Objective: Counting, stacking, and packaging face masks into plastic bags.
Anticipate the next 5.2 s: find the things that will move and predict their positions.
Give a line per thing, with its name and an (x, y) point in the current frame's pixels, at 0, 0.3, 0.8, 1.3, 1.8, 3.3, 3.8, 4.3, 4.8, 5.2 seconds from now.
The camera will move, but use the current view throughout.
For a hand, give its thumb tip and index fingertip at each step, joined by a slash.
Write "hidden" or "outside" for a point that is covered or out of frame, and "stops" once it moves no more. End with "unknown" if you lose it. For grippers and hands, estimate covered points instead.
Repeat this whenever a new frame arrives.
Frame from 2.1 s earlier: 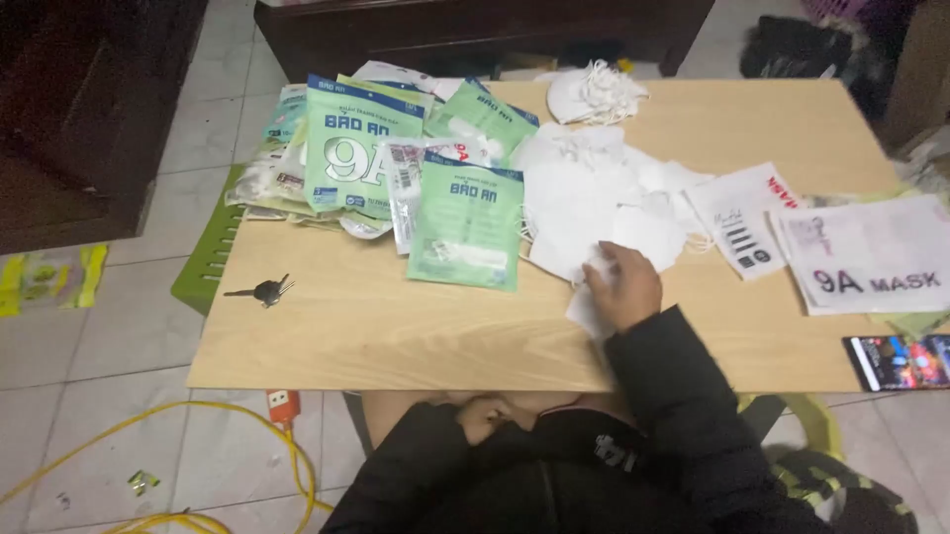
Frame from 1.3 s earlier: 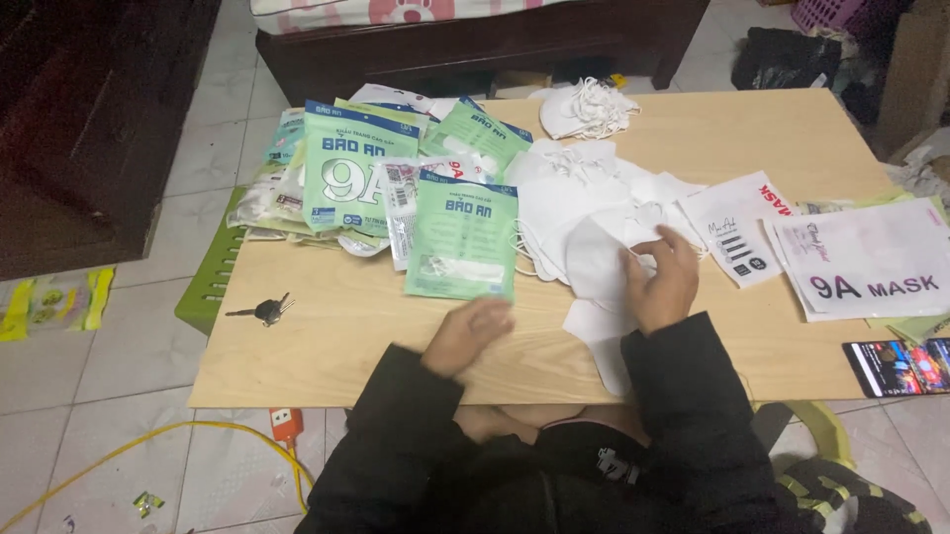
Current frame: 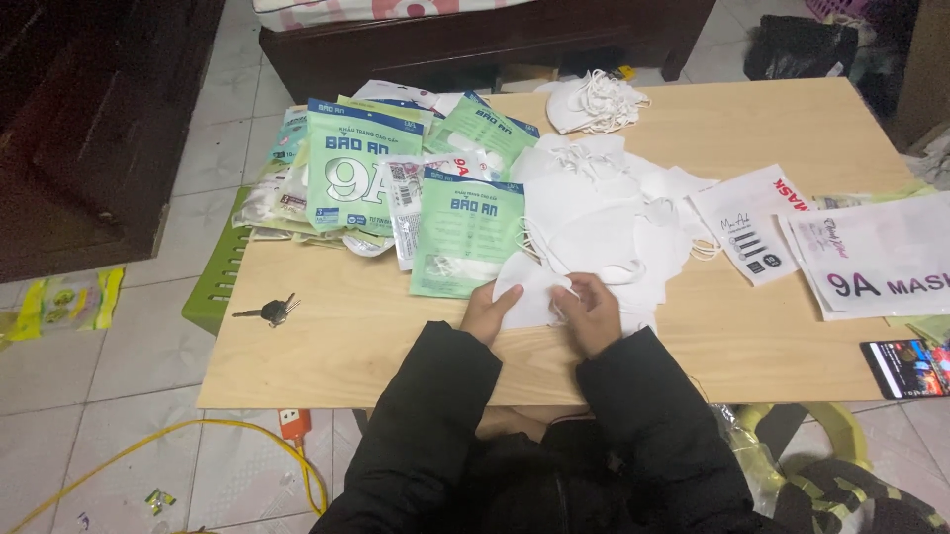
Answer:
white face mask: (597, 240) (604, 245) (624, 226) (533, 296) (527, 298) hidden hidden hidden hidden hidden
small bunch of white masks: hidden hidden (562, 209) (562, 209) (562, 209) (718, 219) (714, 229) (714, 229) hidden hidden
thick bunch of white masks: hidden hidden hidden hidden hidden (573, 182) (573, 182) (577, 190) (728, 226) (709, 218)
left hand: (520, 285)/(528, 283) (519, 281)/(525, 280) (510, 272)/(523, 267) (518, 280)/(528, 279) (533, 291)/(533, 286) (506, 277)/(513, 273) (507, 276)/(514, 275) (510, 277)/(514, 274) (503, 274)/(505, 271) (502, 273)/(506, 270)
right hand: (556, 289)/(565, 279) (617, 245)/(648, 236) (640, 239)/(657, 235) (546, 284)/(547, 266) (541, 282)/(544, 269) (759, 207)/(777, 196) (615, 222)/(609, 185) (587, 188)/(561, 177) (755, 187)/(780, 168) (631, 181)/(624, 162)

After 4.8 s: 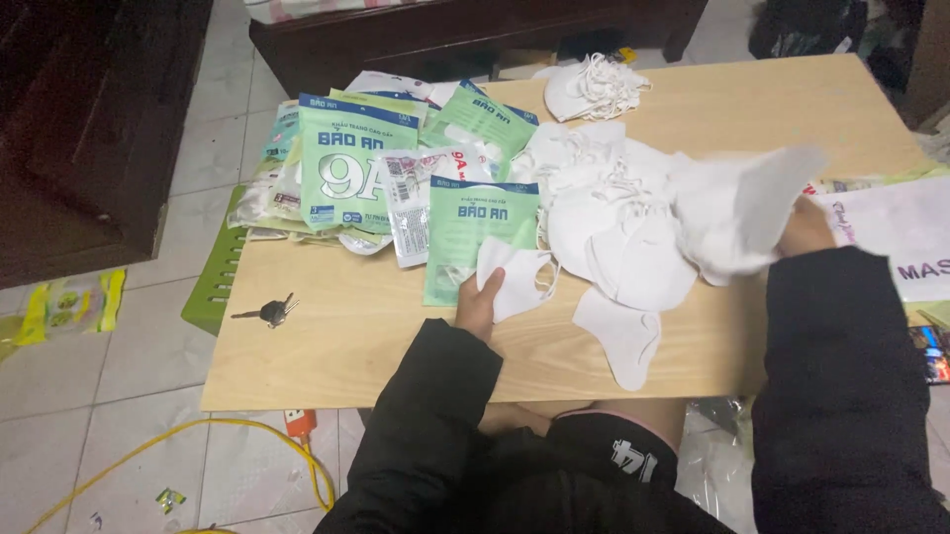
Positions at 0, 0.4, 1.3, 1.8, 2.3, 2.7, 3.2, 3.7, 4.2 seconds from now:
thick bunch of white masks: (738, 212) (718, 209) stops
bunch of white masks with tangled loops: (589, 178) (589, 178) (686, 124) (613, 160) stops
white face mask: hidden hidden hidden hidden hidden hidden (618, 271) (596, 299) (528, 298)
right hand: (764, 168)/(791, 147) (634, 167)/(626, 146) (703, 116)/(735, 118) (651, 261)/(668, 251) (585, 249)/(562, 208) (592, 227)/(595, 203) (630, 301)/(620, 283) (592, 301)/(597, 258) (537, 281)/(541, 266)

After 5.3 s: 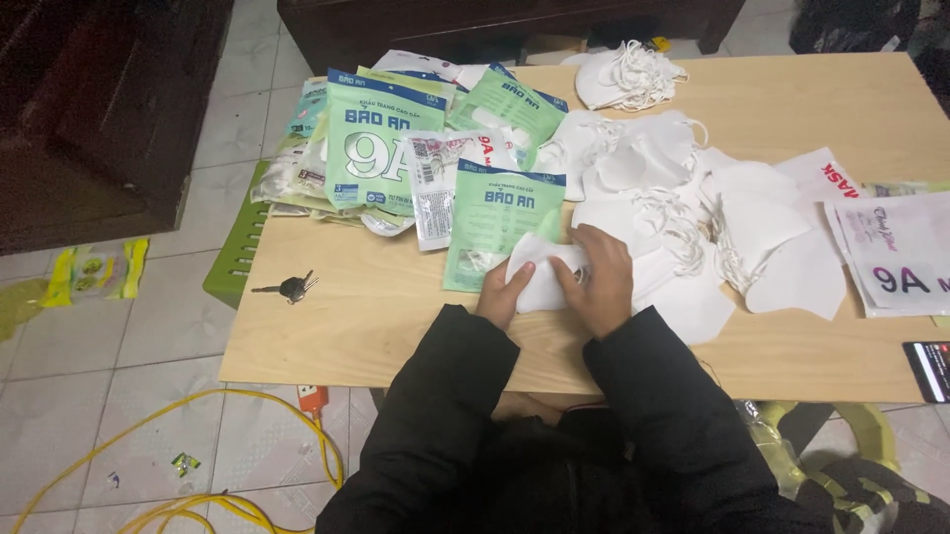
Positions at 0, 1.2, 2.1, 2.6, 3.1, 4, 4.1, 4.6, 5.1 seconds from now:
white face mask: hidden (609, 238) (604, 241) (550, 292) hidden hidden hidden hidden hidden
white face mask: hidden hidden hidden hidden hidden (633, 251) (636, 245) (544, 288) (547, 288)
left hand: (532, 258)/(542, 259) (536, 265)/(539, 267) (531, 258)/(538, 254) (518, 260)/(538, 264) (524, 258)/(534, 270) (524, 256)/(531, 266) (525, 255)/(531, 266) (524, 238)/(518, 251) (534, 263)/(538, 268)
right hand: (553, 259)/(569, 229) (606, 236)/(608, 215) (635, 224)/(640, 211) (559, 271)/(565, 260) (584, 240)/(591, 228) (663, 234)/(656, 227) (674, 222)/(670, 212) (563, 259)/(563, 251) (566, 249)/(571, 235)

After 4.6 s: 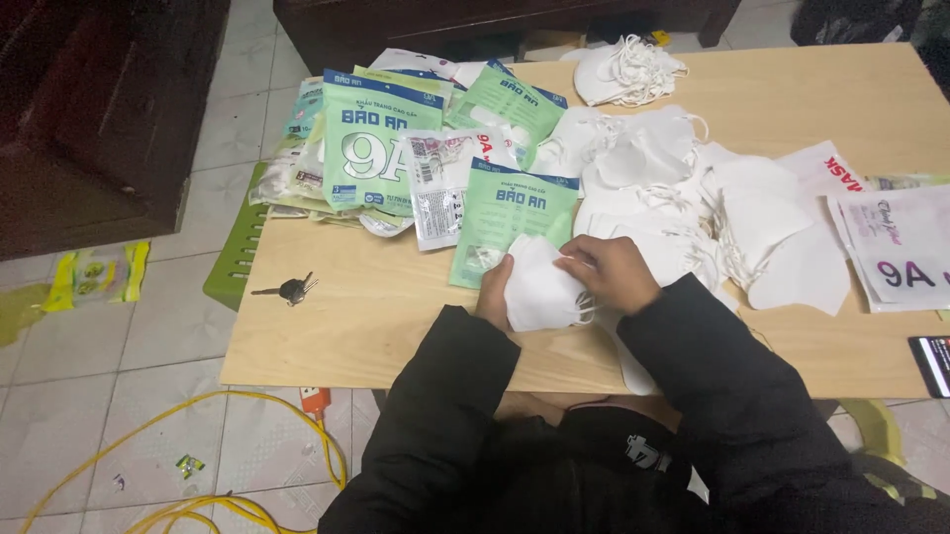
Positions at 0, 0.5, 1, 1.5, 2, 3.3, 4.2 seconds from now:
white face mask: hidden hidden (642, 272) (642, 271) (632, 296) (546, 294) hidden
left hand: (522, 238)/(517, 251) (533, 263)/(536, 268) (530, 260)/(535, 267) (531, 260)/(534, 268) (529, 261)/(532, 267) (542, 272)/(544, 282) (535, 262)/(539, 272)
right hand: (562, 259)/(562, 251) (565, 249)/(570, 234) (660, 313)/(644, 273) (659, 281)/(660, 226) (631, 309)/(645, 277) (542, 301)/(545, 282) (634, 249)/(651, 226)

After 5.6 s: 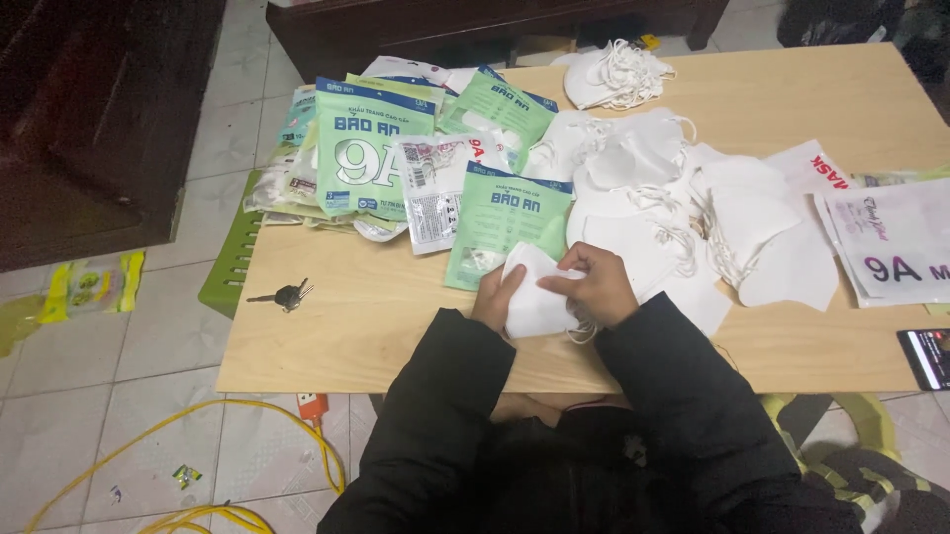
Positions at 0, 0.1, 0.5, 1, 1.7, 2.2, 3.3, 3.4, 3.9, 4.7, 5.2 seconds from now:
white face mask: hidden hidden (618, 256) (620, 257) (578, 299) (542, 293) hidden hidden hidden hidden hidden
white face mask: hidden hidden hidden hidden hidden hidden (640, 248) (635, 232) (545, 295) hidden hidden
left hand: (525, 261)/(537, 269) (531, 268)/(533, 274) (531, 268)/(534, 270) (529, 266)/(533, 269) (523, 263)/(531, 269) (518, 247)/(512, 257) (528, 267)/(532, 267) stops
right hand: (538, 288)/(556, 277) (538, 289)/(553, 276) (627, 246)/(629, 201) (628, 234)/(632, 222) (590, 275)/(588, 263) (549, 267)/(553, 258) (657, 227)/(658, 217) (656, 227)/(662, 216) (551, 278)/(556, 266) (609, 255)/(612, 235) (631, 254)/(638, 238)

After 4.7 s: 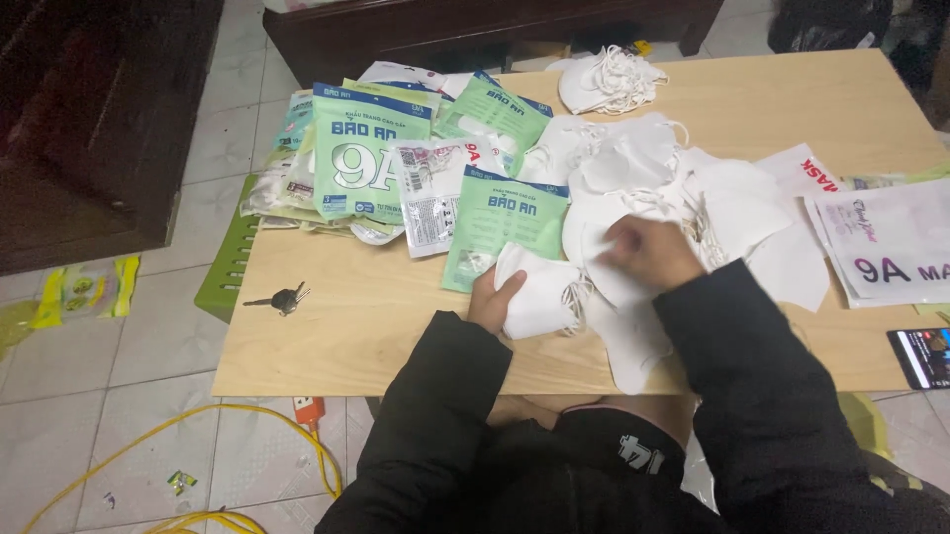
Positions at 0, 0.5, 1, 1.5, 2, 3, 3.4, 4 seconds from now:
stack of folded white masks: (537, 292) (539, 292) (541, 297) (544, 289) (545, 292) (520, 291) (519, 300) (522, 306)
white face mask: (619, 273) (622, 265) (545, 297) (544, 289) hidden hidden hidden hidden
left hand: (522, 269)/(525, 267) (523, 268)/(525, 264) (510, 263)/(522, 265) (536, 276)/(535, 263) (552, 295)/(558, 277) (521, 251)/(521, 252) (525, 272)/(535, 271) (513, 274)/(529, 273)
right hand: (603, 257)/(605, 238) (624, 256)/(631, 240) (539, 291)/(544, 278) (554, 282)/(558, 242) (559, 311)/(543, 250) (507, 322)/(536, 299) (517, 308)/(519, 304) (555, 288)/(541, 294)

